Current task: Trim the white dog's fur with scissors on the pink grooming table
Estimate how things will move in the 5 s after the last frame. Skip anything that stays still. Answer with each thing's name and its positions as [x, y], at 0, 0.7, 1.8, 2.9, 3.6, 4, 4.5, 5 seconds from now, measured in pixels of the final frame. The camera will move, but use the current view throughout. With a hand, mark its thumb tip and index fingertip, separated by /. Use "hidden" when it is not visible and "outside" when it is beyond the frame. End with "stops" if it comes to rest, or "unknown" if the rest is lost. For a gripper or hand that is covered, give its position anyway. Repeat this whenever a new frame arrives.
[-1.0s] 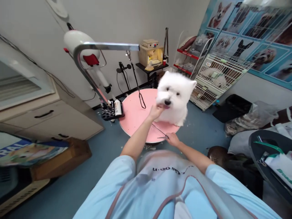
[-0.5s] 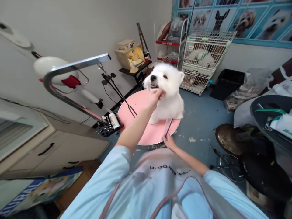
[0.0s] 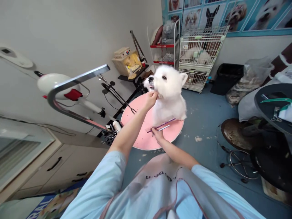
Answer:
metal grooming scissors: [161, 129] [162, 114] [162, 122] [156, 116] [160, 113] [161, 113] [162, 115] [162, 116]
purple grooming comb: [164, 124] [166, 108] [165, 116] [165, 136] stops
left hand: [159, 92]/[158, 99] [168, 96]/[165, 105] [170, 100]/[165, 106] [178, 100]/[175, 102] [178, 98]/[174, 100] stops
right hand: [152, 128]/[154, 129] [150, 113]/[150, 115] [153, 118]/[153, 121] [153, 122]/[154, 121] [156, 119]/[158, 119] [157, 120]/[158, 119] stops

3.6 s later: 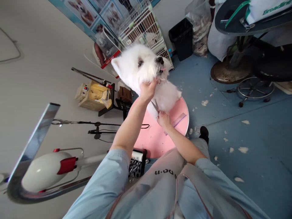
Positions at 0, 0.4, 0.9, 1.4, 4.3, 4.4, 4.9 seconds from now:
metal grooming scissors: [157, 108] [158, 106] [159, 107] [160, 108] [167, 99] [166, 99] [170, 97]
left hand: [158, 75]/[157, 81] [156, 76]/[155, 82] [156, 77]/[155, 83] [157, 77]/[155, 83] [149, 85]/[146, 83] stops
right hand: [159, 115]/[160, 114] [160, 115]/[160, 113] [160, 115]/[161, 112] [161, 116]/[161, 114] [175, 104]/[173, 102] [175, 103]/[173, 101] [177, 105]/[174, 102]

